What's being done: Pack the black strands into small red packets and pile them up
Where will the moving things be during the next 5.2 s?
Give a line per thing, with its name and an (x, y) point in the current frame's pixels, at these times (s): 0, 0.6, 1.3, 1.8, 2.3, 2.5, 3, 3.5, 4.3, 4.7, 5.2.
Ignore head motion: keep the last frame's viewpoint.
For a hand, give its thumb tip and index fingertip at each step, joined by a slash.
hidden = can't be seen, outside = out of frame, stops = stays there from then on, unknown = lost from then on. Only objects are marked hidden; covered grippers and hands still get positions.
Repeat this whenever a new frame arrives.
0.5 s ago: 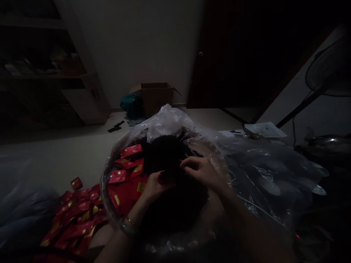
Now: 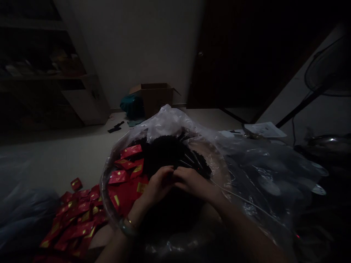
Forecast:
black handheld heat sealer: (194, 163) (194, 163) (194, 163) (194, 163) (194, 163) (194, 163) (194, 163) (194, 163) (194, 163) (191, 164) (180, 168)
left hand: (172, 183)/(173, 172) (168, 182)/(161, 181) (167, 183)/(169, 183) (167, 181)/(167, 182) (168, 177)/(165, 169) (167, 175)/(162, 171) (167, 173)/(169, 174) (166, 172)/(168, 171) (180, 185)/(176, 180) (174, 176)/(174, 173) (180, 182)/(175, 179)
right hand: (174, 184)/(171, 182) (173, 185)/(175, 185) (175, 185)/(173, 182) (173, 185)/(174, 185) (173, 174)/(175, 162) (171, 175)/(176, 170) (171, 174)/(176, 169) (170, 172)/(172, 167) (172, 168)/(172, 169) (191, 172)/(192, 161) (180, 176)/(176, 164)

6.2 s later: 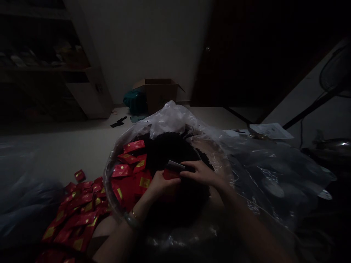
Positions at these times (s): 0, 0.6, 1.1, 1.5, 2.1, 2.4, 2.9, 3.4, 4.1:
small red packet: (171, 182) (170, 180) (169, 179) (168, 182) (171, 183) (175, 188) (165, 150) hidden hidden
black handheld heat sealer: (182, 167) (180, 166) (179, 165) (175, 167) (178, 170) (179, 173) (182, 177) stops
left hand: (182, 181)/(178, 177) (179, 180)/(176, 177) (178, 180)/(176, 177) (176, 174)/(175, 173) (171, 166)/(173, 167) (172, 167)/(174, 176) (149, 169)/(150, 161) (141, 168)/(140, 170) (143, 165)/(139, 168)
right hand: (179, 174)/(177, 164) (179, 171)/(175, 166) (178, 169)/(175, 165) (176, 171)/(172, 168) (175, 166)/(174, 163) (174, 169)/(176, 173) (196, 162)/(190, 150) (178, 171)/(174, 168) (176, 178)/(172, 179)

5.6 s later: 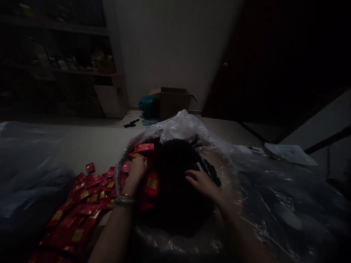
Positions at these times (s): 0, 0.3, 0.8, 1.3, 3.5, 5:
small red packet: hidden (178, 164) (180, 176) (179, 178) (180, 177) (165, 164)
left hand: (146, 161)/(145, 163) (168, 166)/(170, 165) (177, 171)/(178, 173) (178, 174)/(181, 174) (175, 180)/(179, 171) unknown
right hand: (186, 176)/(183, 173) (189, 166)/(192, 152) (188, 169)/(187, 157) (189, 169)/(184, 163) unknown

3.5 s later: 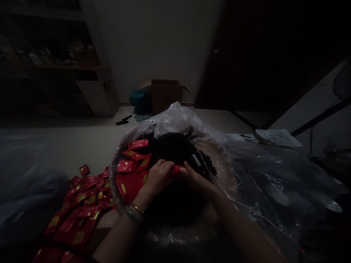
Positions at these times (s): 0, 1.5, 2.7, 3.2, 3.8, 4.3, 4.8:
small red packet: (177, 171) (161, 160) (164, 162) (171, 166) stops
handful of black strands: hidden hidden (186, 157) (182, 157) (179, 159) (178, 163) hidden

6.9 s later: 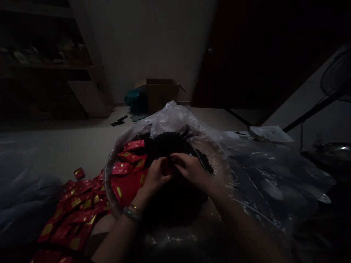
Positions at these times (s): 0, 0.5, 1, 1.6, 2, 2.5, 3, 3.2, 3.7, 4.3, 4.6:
small red packet: (166, 168) (168, 168) (170, 171) (174, 172) (173, 172) (174, 174) (169, 174) (168, 177) (167, 173) stops
black handheld heat sealer: hidden (195, 162) hidden hidden hidden hidden hidden hidden hidden (192, 153) (184, 155)
left hand: (171, 173)/(168, 161) (172, 174)/(170, 158) (178, 178)/(178, 170) (177, 181)/(176, 171) (174, 167)/(175, 165) (175, 168)/(173, 165) (171, 166)/(170, 163) (173, 167)/(171, 166) (176, 174)/(172, 169) (174, 169)/(169, 166) (175, 173)/(171, 168)
right hand: (175, 164)/(168, 158) (169, 168)/(169, 171) (172, 168)/(171, 166) (175, 163)/(179, 172) (175, 162)/(178, 169) (174, 162)/(172, 160) (171, 162)/(171, 162) (170, 164)/(171, 165) (177, 157)/(175, 158) (192, 162)/(189, 157) (182, 162)/(178, 153)

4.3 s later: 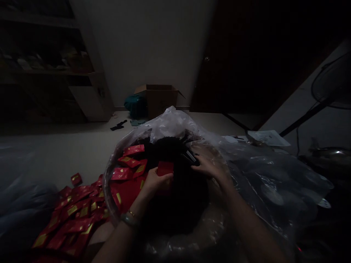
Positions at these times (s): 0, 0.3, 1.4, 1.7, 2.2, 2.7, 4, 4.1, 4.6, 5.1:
small red packet: (165, 174) (167, 176) (167, 179) (167, 179) (168, 180) (166, 178) (172, 181) (172, 184) (191, 163) hidden
black handheld heat sealer: (192, 158) (184, 160) (177, 169) (177, 169) (177, 170) (185, 160) hidden hidden (189, 172) (189, 172)
left hand: (175, 174)/(169, 171) (176, 178)/(171, 173) (177, 181)/(174, 176) (177, 182)/(175, 177) (178, 181)/(175, 176) (172, 170)/(170, 167) (168, 169)/(168, 171) (168, 169)/(168, 171) (162, 174)/(163, 174) (140, 170)/(141, 172)
right hand: (192, 167)/(189, 162) (183, 167)/(178, 158) (175, 174)/(171, 167) (175, 174)/(171, 168) (175, 175)/(171, 169) (182, 165)/(181, 160) (174, 168)/(173, 168) (174, 169)/(172, 170) (193, 158)/(192, 157) (186, 157)/(183, 149)

